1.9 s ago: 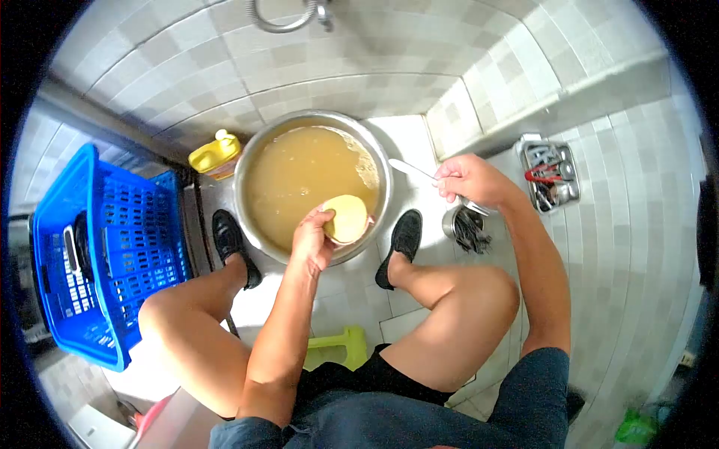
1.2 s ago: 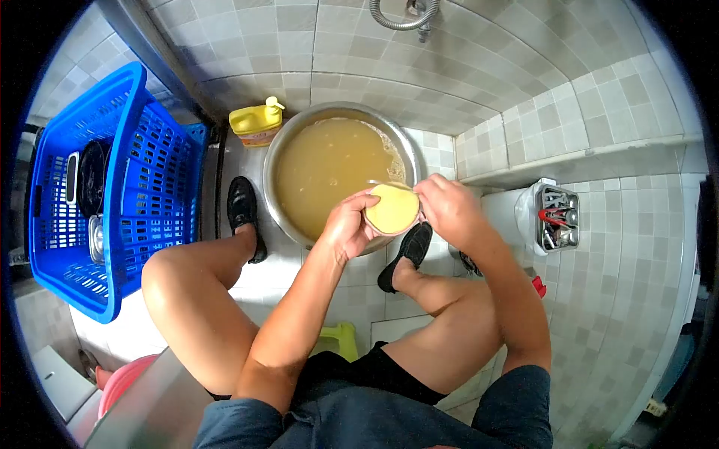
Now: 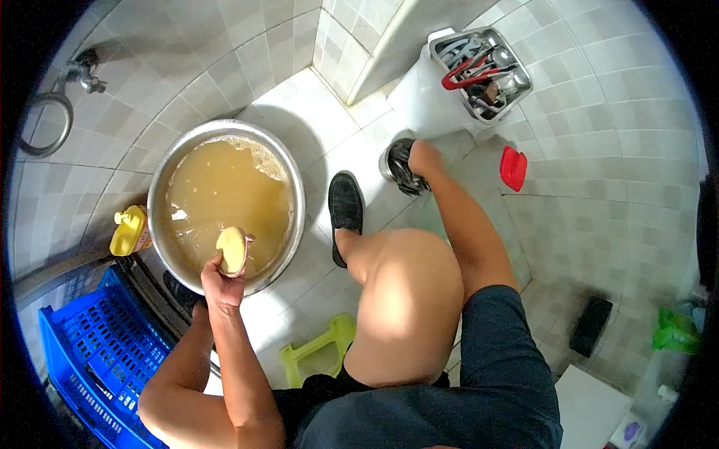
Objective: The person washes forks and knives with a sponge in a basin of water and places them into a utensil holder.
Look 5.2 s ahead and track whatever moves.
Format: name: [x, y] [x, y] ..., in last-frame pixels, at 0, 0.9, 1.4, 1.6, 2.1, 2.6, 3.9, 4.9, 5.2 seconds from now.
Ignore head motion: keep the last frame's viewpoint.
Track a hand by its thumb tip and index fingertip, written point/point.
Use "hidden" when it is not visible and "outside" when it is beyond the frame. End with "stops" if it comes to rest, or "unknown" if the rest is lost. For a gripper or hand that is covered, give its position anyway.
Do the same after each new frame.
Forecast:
round yellow sponge: [231, 250] [244, 258] [242, 260] [230, 252] [245, 212] [249, 271] [248, 268] [237, 268] [239, 272]
left hand: [218, 252]/[229, 242] [231, 257]/[242, 245] [227, 262]/[234, 250] [215, 257]/[224, 237] [235, 249]/[241, 242] [215, 223]/[194, 224] [225, 253]/[221, 242] [217, 227]/[213, 224] [216, 218]/[220, 216]
right hand: [415, 155]/[417, 153] [422, 127]/[425, 128] [253, 248]/[256, 233] [232, 249]/[249, 218] [242, 205]/[243, 198] [267, 275]/[268, 260] [268, 275]/[264, 261] [253, 271]/[254, 261] [255, 277]/[260, 267]

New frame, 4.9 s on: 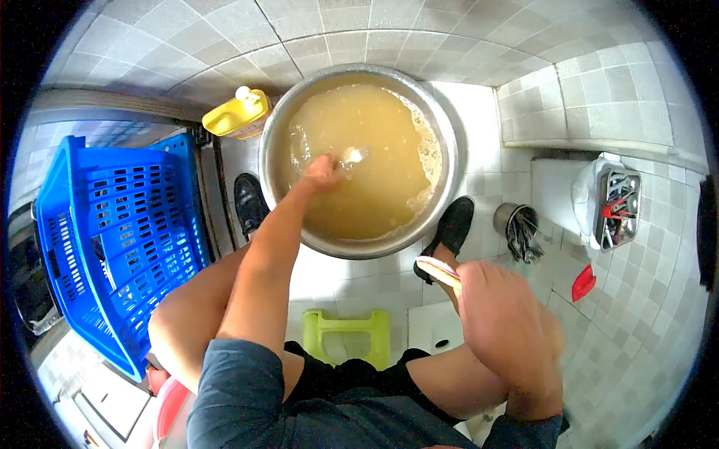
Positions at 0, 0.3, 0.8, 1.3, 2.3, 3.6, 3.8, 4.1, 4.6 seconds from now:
round yellow sponge: [440, 272] [441, 276] [450, 266] [462, 265] [463, 271] [465, 260] [465, 260] [469, 264] [476, 271]
steel fork: [343, 163] [347, 163] [324, 135] hidden hidden hidden hidden hidden hidden
left hand: [334, 170]/[329, 163] [357, 168]/[360, 168] [327, 137]/[320, 138] [372, 141]/[368, 140] [342, 207]/[337, 204] [351, 139]/[347, 134] [368, 165]/[365, 154] [373, 200]/[374, 189] [339, 213]/[335, 197]
right hand: [464, 288]/[470, 280] [459, 293]/[471, 287] [464, 280]/[481, 277] [488, 288]/[493, 277] [489, 288]/[493, 281] [490, 284]/[495, 272] [490, 286]/[494, 274] [479, 282]/[496, 279] [501, 280]/[507, 274]

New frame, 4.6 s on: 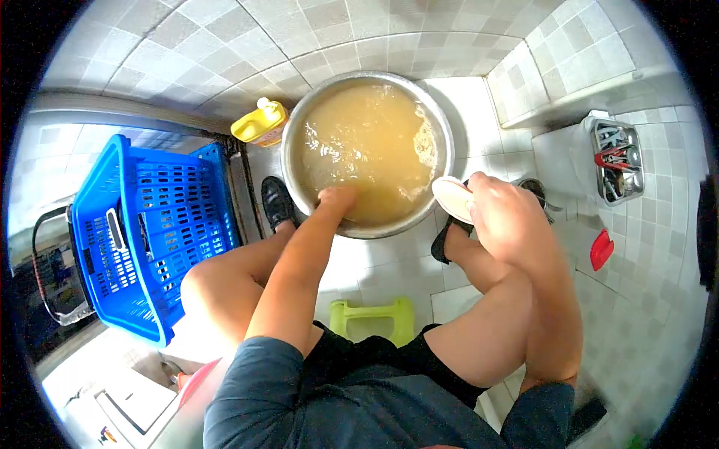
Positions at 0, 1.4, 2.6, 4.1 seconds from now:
round yellow sponge: [454, 199] [411, 169] [423, 153] [395, 113]
steel fork: hidden [363, 162] [370, 159] [388, 156]
left hand: [356, 203]/[351, 190] [365, 162]/[375, 159] [371, 165]/[378, 165] [381, 160]/[399, 170]
right hand: [478, 204]/[484, 199] [430, 164]/[434, 159] [439, 153]/[448, 146] [427, 120]/[408, 102]

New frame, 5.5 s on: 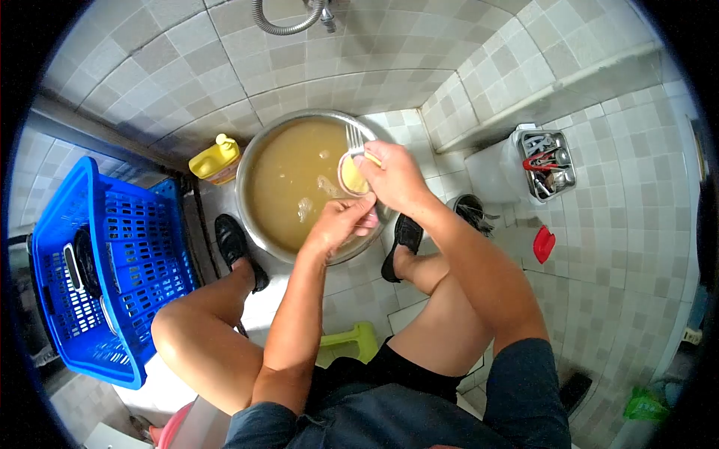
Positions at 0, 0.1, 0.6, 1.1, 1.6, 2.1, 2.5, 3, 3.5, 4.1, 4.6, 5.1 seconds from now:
round yellow sponge: [356, 172] [360, 170] [341, 206] [350, 218] [356, 225] [364, 225] [362, 161] [421, 130] [397, 164] [367, 187] [349, 174] [322, 161]
steel fork: [364, 177] [371, 175] [345, 192] [349, 204] [319, 199] [307, 174] [351, 184] [384, 192] [370, 175] [360, 167] [384, 156] [381, 158]
left hand: [363, 191]/[374, 204] [346, 192]/[349, 194] [312, 175]/[318, 168] [309, 174]/[317, 171] [265, 175]/[275, 172] [313, 173]/[326, 176] [356, 188]/[363, 202] [375, 213]/[377, 225] [372, 204]/[376, 216] [362, 191]/[370, 202] [354, 189]/[350, 189] [334, 175]/[332, 168]
right hand: [359, 159]/[359, 157] [362, 155]/[363, 152] [332, 196]/[337, 195] [332, 199]/[342, 211] [339, 209]/[350, 215] [347, 206]/[358, 212] [363, 160]/[356, 153] [411, 126]/[411, 120] [397, 136]/[388, 140] [376, 160]/[370, 159] [369, 156]/[375, 163] [388, 141]/[386, 147]

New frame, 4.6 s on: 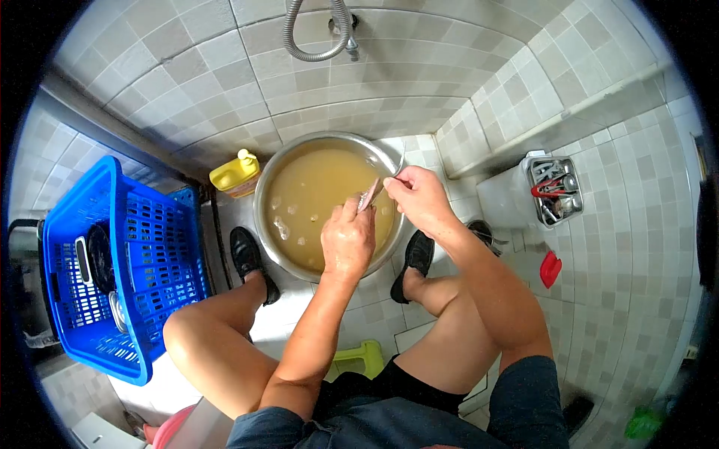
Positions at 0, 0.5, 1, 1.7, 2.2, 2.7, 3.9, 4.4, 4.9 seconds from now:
round yellow sponge: [367, 198] [342, 184] [349, 190] [350, 196] [339, 199] [311, 192] [309, 197] [288, 189] [316, 183]
steel fork: [400, 182] [398, 185] [386, 207] [390, 213] [366, 196] [389, 209] [481, 166] [504, 249] [494, 247]
left hand: [371, 212]/[367, 212] [354, 198]/[351, 192] [350, 199]/[355, 189] [333, 208]/[324, 182] [317, 207]/[327, 191] [296, 203]/[296, 188] [288, 194]/[292, 172] [268, 187]/[273, 168] [297, 183]/[300, 159]
right hand: [386, 182]/[391, 188] [405, 168]/[402, 174] [383, 189]/[384, 199] [380, 202]/[384, 203] [379, 212]/[372, 193] [383, 206]/[376, 198] [477, 161]/[479, 163] [520, 233]/[516, 234] [498, 254]/[496, 254]

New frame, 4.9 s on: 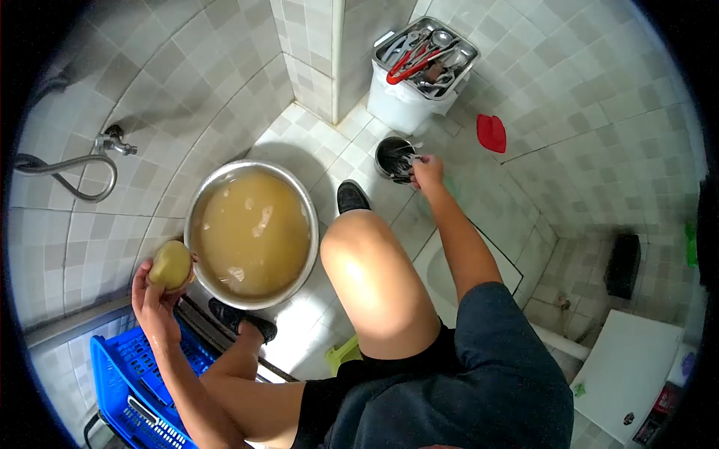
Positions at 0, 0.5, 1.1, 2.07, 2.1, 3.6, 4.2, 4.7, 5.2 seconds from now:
round yellow sponge: [170, 266] [184, 273] [208, 252] [245, 234] [246, 236] [245, 253] [230, 246] [205, 230] [188, 207]
steel table knife: hidden hidden hidden hidden hidden hidden [236, 253] [209, 263] [191, 245]
left hand: [155, 281]/[150, 261] [170, 285]/[167, 266] [202, 281]/[188, 251] [244, 243]/[234, 241] [244, 241]/[235, 240] [253, 270]/[251, 268] [237, 255]/[232, 256] [212, 261]/[216, 252] [195, 247]/[202, 235]
right hand: [416, 161]/[416, 161] [391, 113]/[385, 108] [210, 252]/[212, 246] [255, 231]/[254, 228] [259, 233]/[253, 230] [258, 256]/[258, 251] [221, 245]/[248, 241] [204, 223]/[205, 213] [179, 200]/[196, 210]

